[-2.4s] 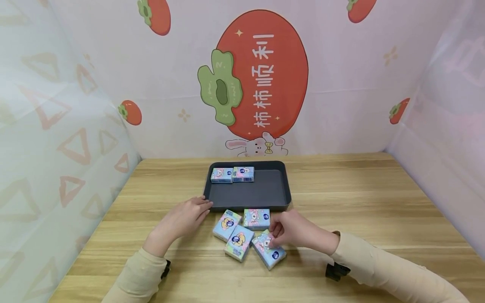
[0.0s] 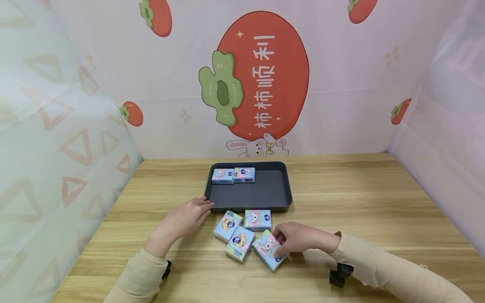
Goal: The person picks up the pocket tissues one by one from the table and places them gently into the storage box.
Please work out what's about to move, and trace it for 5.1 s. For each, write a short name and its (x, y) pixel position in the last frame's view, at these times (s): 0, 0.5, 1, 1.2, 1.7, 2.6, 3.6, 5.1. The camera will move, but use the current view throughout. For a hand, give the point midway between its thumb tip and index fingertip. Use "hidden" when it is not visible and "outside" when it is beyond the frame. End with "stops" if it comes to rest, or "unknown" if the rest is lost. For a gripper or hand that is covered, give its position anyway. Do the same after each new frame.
blue tissue pack with pink cartoon: (270, 250) (271, 245) (273, 237) (274, 232) (273, 216) (273, 194) (272, 180) (267, 174)
right hand: (271, 250) (273, 244) (275, 234) (275, 229) (276, 213) (277, 190) (274, 176) (268, 170)

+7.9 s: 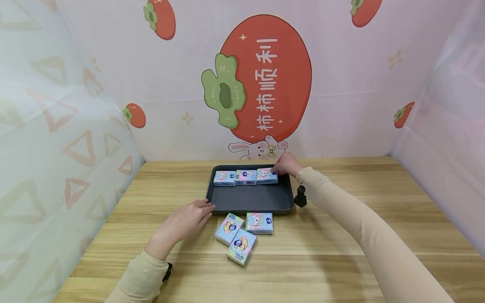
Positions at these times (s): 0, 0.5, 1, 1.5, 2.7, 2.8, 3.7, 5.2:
right hand: (269, 172) (270, 173) (270, 173) (270, 173) (271, 171) (271, 170) (273, 167) (263, 198)

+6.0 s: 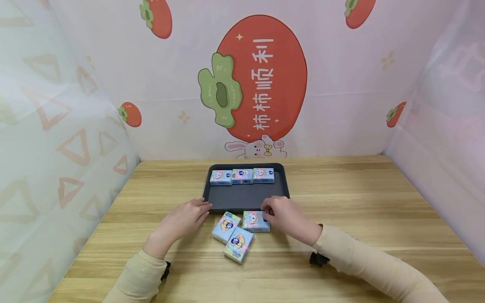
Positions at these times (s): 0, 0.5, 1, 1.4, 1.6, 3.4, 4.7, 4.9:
right hand: (259, 215) (260, 218) (262, 221) (262, 222) (261, 223) (262, 227) (264, 223) (264, 222)

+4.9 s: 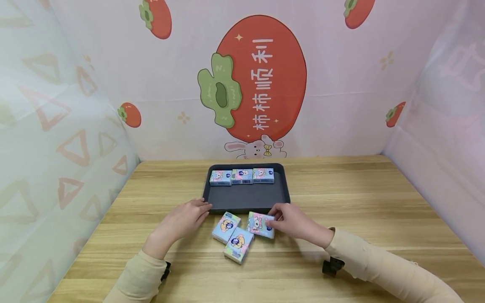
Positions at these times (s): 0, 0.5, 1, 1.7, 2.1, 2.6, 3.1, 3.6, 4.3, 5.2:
blue tissue pack with pink cartoon: (261, 225) (262, 223) (263, 221) (263, 213) (262, 208) (260, 200) (257, 195) (254, 192) (247, 190) (238, 190)
right hand: (264, 222) (264, 218) (265, 215) (265, 206) (265, 202) (263, 195) (258, 189) (255, 187) (247, 185) (239, 184)

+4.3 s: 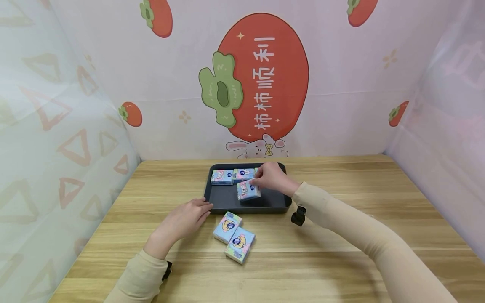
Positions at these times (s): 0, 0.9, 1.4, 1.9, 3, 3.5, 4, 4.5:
blue tissue pack with pink cartoon: (249, 190) (240, 190) (237, 188) (237, 187) (230, 188) (228, 188) (224, 188) (221, 188)
right hand: (248, 185) (241, 184) (239, 182) (239, 182) (232, 183) (230, 183) (227, 184) (225, 184)

